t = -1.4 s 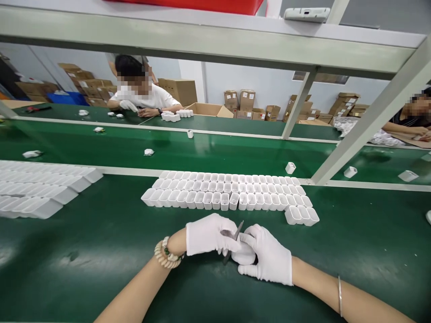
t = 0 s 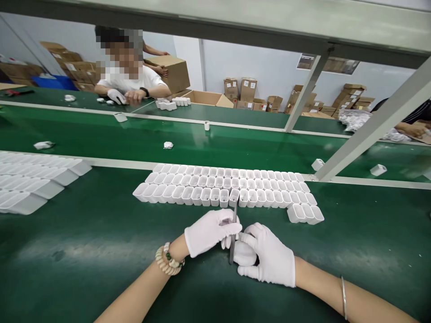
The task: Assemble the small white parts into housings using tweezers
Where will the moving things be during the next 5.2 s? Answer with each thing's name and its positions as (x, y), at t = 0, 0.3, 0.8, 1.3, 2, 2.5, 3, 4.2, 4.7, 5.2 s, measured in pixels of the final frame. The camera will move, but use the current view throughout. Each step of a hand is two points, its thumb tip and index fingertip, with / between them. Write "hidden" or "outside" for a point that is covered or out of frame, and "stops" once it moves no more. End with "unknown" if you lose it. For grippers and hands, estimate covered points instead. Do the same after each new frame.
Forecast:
metal tweezers: (234, 231) (229, 228) (236, 232) (231, 227) (236, 234) (227, 228) (232, 241) (230, 226) (227, 232) (229, 232)
left hand: (243, 223)/(235, 230) (240, 219)/(234, 226) (243, 227)/(236, 234) (240, 220)/(235, 226) (243, 224)/(237, 230) (238, 226)/(234, 233) (238, 238)/(233, 251) (227, 224)/(225, 234) (218, 227)/(221, 233) (218, 225)/(223, 231)
right hand: (237, 273)/(235, 239) (237, 272)/(234, 237) (238, 272)/(236, 240) (236, 272)/(237, 242) (236, 273)/(239, 245) (236, 274)/(235, 238) (237, 275)/(234, 235) (238, 282)/(234, 240) (230, 252)/(232, 242) (229, 250)/(232, 244)

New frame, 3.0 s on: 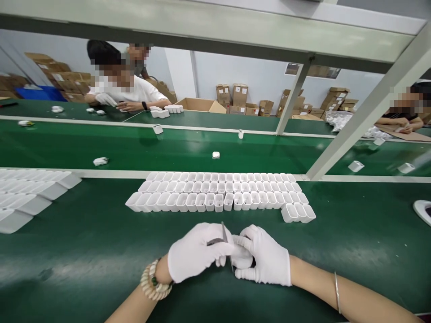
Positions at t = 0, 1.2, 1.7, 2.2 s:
metal tweezers: (227, 244) (226, 229) (223, 236) (225, 236)
left hand: (233, 240)/(228, 254) (223, 228)/(221, 238) (213, 232)/(217, 237) (213, 230)/(219, 235)
right hand: (234, 278)/(230, 239) (235, 285)/(230, 243) (227, 255)/(229, 246) (226, 254)/(228, 248)

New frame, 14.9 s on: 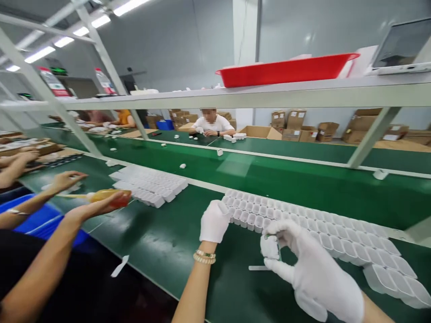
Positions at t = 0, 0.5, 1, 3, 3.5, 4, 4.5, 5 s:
small white insert part: (270, 247) (259, 255) (262, 258) (262, 258) (262, 258) (262, 258) hidden hidden
white plastic housing: hidden hidden (236, 220) hidden hidden (250, 235) (258, 244) (260, 244)
small white insert part: (182, 166) (182, 166) (182, 166) (182, 166) (207, 162) (286, 215) (278, 232) (274, 234)
right hand: (266, 256)/(265, 241) (260, 267)/(260, 256) (282, 288)/(273, 259) (227, 173)/(228, 169) (212, 168)/(215, 167) (272, 233)/(270, 223) (270, 254)/(265, 226) (270, 253)/(263, 231)

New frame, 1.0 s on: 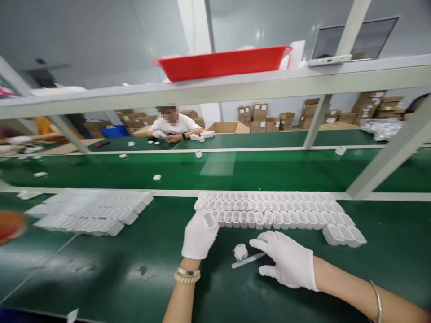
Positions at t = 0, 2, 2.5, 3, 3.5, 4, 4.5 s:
white plastic housing: (209, 221) hidden hidden (225, 232) (233, 239) (235, 238) (237, 240)
small white insert part: (157, 178) (157, 178) (161, 167) (242, 210) (242, 227) (241, 229) (243, 234)
left hand: (215, 215)/(208, 215) (153, 208)/(156, 206) unknown
right hand: (262, 272)/(251, 248) (195, 174)/(196, 170) (176, 171)/(180, 170) (242, 225)/(240, 216) (243, 246)/(235, 220) (244, 245)/(234, 226) (249, 247)/(237, 229)

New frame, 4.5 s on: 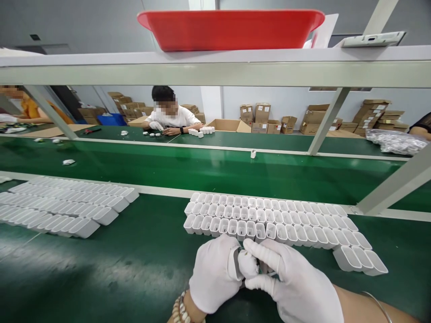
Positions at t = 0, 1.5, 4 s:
white plastic housing: (236, 264) (256, 269) (262, 289)
small white insert part: (247, 264) (240, 265) (243, 281)
left hand: (243, 252)/(236, 261) (245, 256)/(237, 260) (258, 271)/(257, 282)
right hand: (250, 274)/(236, 250) (221, 315)/(247, 226) (252, 269)/(239, 231)

